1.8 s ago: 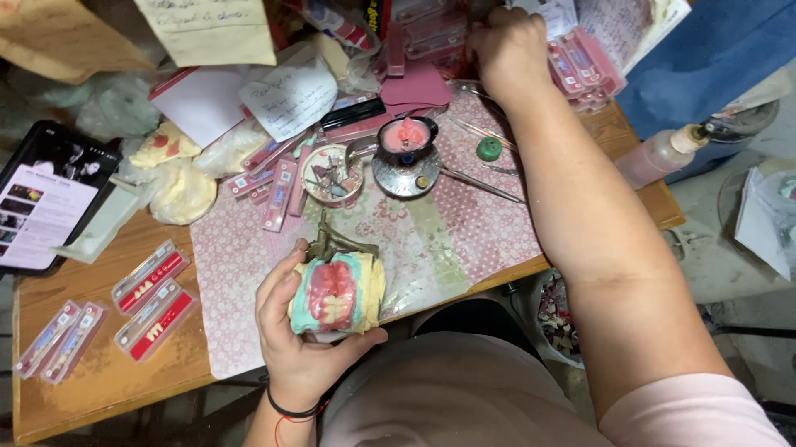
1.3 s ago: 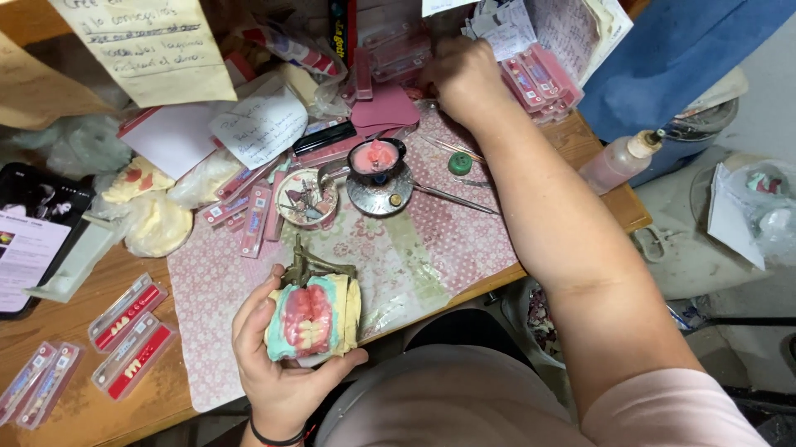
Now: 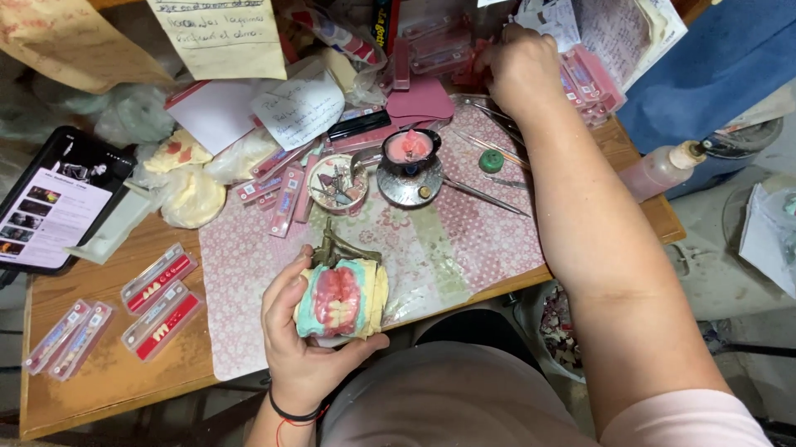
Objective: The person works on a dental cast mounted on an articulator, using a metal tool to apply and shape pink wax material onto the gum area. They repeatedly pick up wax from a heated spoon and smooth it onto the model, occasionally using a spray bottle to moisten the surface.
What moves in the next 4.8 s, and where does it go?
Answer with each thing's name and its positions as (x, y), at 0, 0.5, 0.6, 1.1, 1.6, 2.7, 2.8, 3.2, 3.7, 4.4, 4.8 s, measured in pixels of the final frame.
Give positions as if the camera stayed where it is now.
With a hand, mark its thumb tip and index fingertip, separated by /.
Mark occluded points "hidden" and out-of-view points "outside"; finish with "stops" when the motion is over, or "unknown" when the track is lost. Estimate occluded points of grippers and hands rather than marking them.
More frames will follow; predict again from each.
small piece of pink wax: hidden hidden hidden hidden hidden hidden hidden (483, 70) (415, 141) (420, 141) (410, 149)
right hand: (487, 70)/(476, 67) (495, 59)/(490, 49) (499, 58)/(491, 48) (496, 61)/(484, 54) (492, 50)/(484, 40) (508, 67)/(497, 61) (498, 77)/(491, 68) (494, 78)/(487, 69) (412, 132)/(410, 128) (439, 127)/(416, 128) (440, 132)/(413, 151)

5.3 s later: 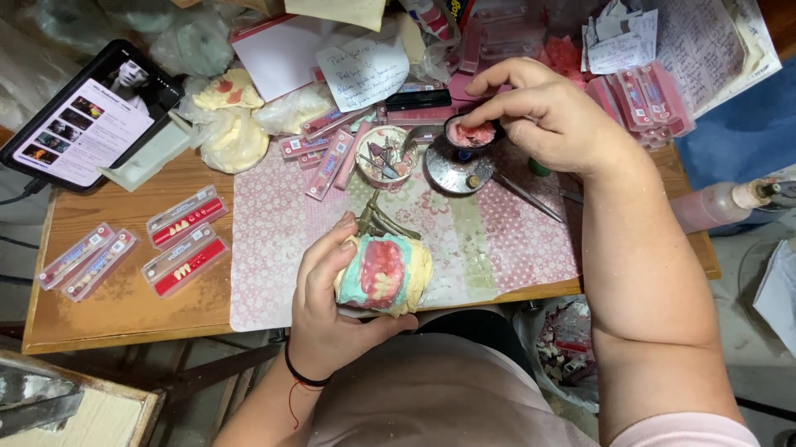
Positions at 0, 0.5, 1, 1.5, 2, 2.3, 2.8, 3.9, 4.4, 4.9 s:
dental cast on articulator: (383, 271) (381, 270) (390, 273) (393, 279) (394, 256) (410, 234) (400, 233) (403, 232) (396, 231) (400, 239)
metal wax spatula: (530, 199) (530, 199) (525, 195) (561, 202) (546, 168) (549, 167) (545, 168) (538, 168) (546, 171) (548, 159)
left hand: (414, 322)/(353, 247) (415, 320)/(349, 244) (418, 322)/(363, 245) (418, 325)/(369, 254) (433, 320)/(354, 205) (449, 295)/(379, 187) (438, 294)/(370, 192) (435, 295)/(371, 188) (432, 294)/(361, 187) (436, 302)/(371, 196)
right hand: (520, 122)/(466, 121) (556, 66)/(569, 57) (548, 207)/(536, 207) (540, 199)/(534, 185) (545, 156)/(519, 154) (545, 156)/(528, 157) (542, 158)/(524, 157) (552, 156)/(527, 158) (555, 160)/(528, 161) (565, 150)/(544, 151)

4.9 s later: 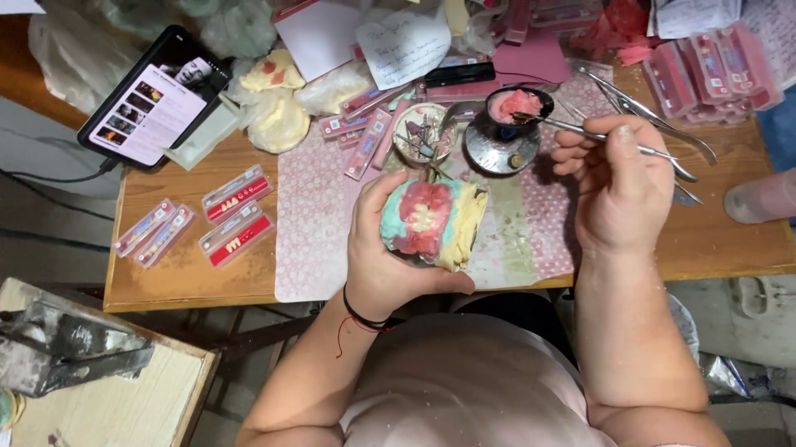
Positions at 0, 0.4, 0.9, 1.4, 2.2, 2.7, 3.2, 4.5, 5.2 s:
metal wax spatula: (597, 137) (600, 145) (602, 192) (547, 237) (548, 242) (599, 140) (600, 194) (552, 267) (544, 271)
right hand: (617, 126)/(593, 127) (610, 131)/(586, 135) (624, 181)/(594, 184) (570, 243)/(550, 232) (570, 249)/(554, 240) (617, 131)/(593, 129) (625, 182)/(592, 184) (574, 279)/(559, 266) (562, 282)/(548, 274)

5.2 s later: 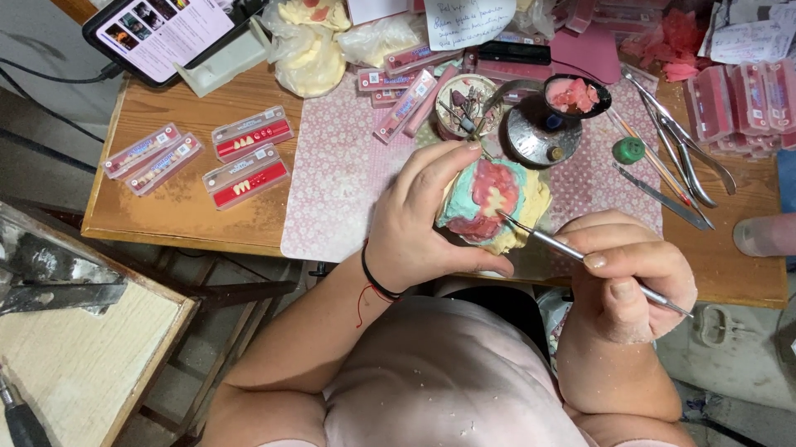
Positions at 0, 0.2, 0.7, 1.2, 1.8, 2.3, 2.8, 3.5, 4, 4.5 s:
metal wax spatula: (595, 263) (597, 265) (690, 160) (678, 166) (602, 236) (592, 255) (612, 249) (602, 236) (598, 256) (692, 167)
right hand: (615, 277)/(595, 268) (616, 279)/(596, 268) (717, 156)/(683, 146) (710, 162)/(671, 153) (636, 246)/(605, 234) (621, 266)/(598, 255) (639, 257)/(614, 248) (631, 249)/(600, 235) (628, 277)/(599, 255) (710, 166)/(685, 154)

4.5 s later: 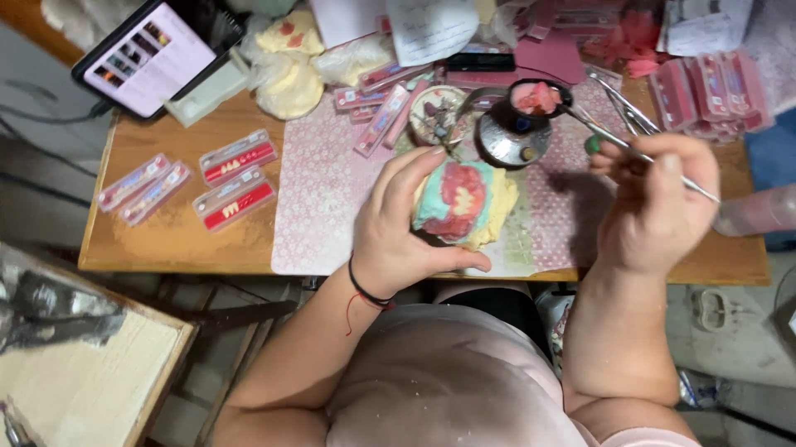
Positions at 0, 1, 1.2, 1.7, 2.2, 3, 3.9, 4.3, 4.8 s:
dental cast on articulator: (464, 202) (453, 191) (451, 190) (448, 191) (445, 192) (443, 188) (382, 220) (405, 234) (408, 225)
metal wax spatula: (638, 154) (596, 173) (594, 173) (589, 196) stops
round metal alcohol burner: (512, 138) (512, 138) (512, 138) (512, 138) (512, 140) (520, 173) stops
left hand: (488, 266)/(440, 156) (483, 256)/(425, 151) (481, 255)/(421, 148) (481, 252)/(417, 147) (479, 254)/(415, 151) (480, 249)/(413, 148) (399, 275)/(364, 173) (399, 295)/(415, 192) (400, 285)/(429, 181)
right hand: (663, 152)/(642, 143) (587, 179)/(582, 166) (582, 179)/(576, 168) (530, 195)/(578, 128) (487, 175)/(538, 104) (535, 230)/(576, 114) (475, 262)/(502, 223) (450, 265)/(466, 218) (444, 258)/(451, 216)

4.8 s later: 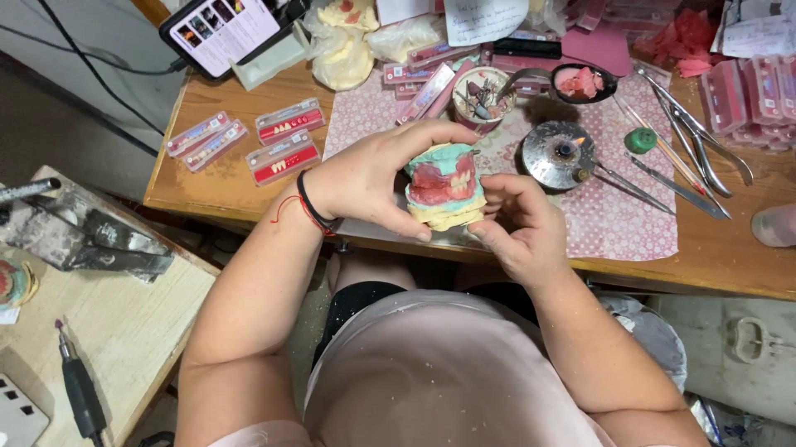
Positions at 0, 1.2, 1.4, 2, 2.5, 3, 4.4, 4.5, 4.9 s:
dental cast on articulator: (444, 186) (447, 180) (444, 175) (444, 168) (444, 171) (480, 185) (469, 183) stops
metal wax spatula: (634, 189) (634, 189) (634, 189) (637, 182) (663, 172) (643, 182) (509, 167) stops
left hand: (431, 239)/(470, 141) (439, 158)/(470, 122) (433, 139)/(466, 106) (447, 169)/(453, 91) (447, 144)/(462, 108) (492, 150)/(518, 98) (460, 153)/(492, 112) stops
right hand: (474, 224)/(485, 185) (474, 225)/(480, 184) (469, 226)/(480, 182) (628, 180)/(644, 183) (636, 187)/(648, 166) (615, 167)/(617, 160) (490, 173)/(512, 186) stops

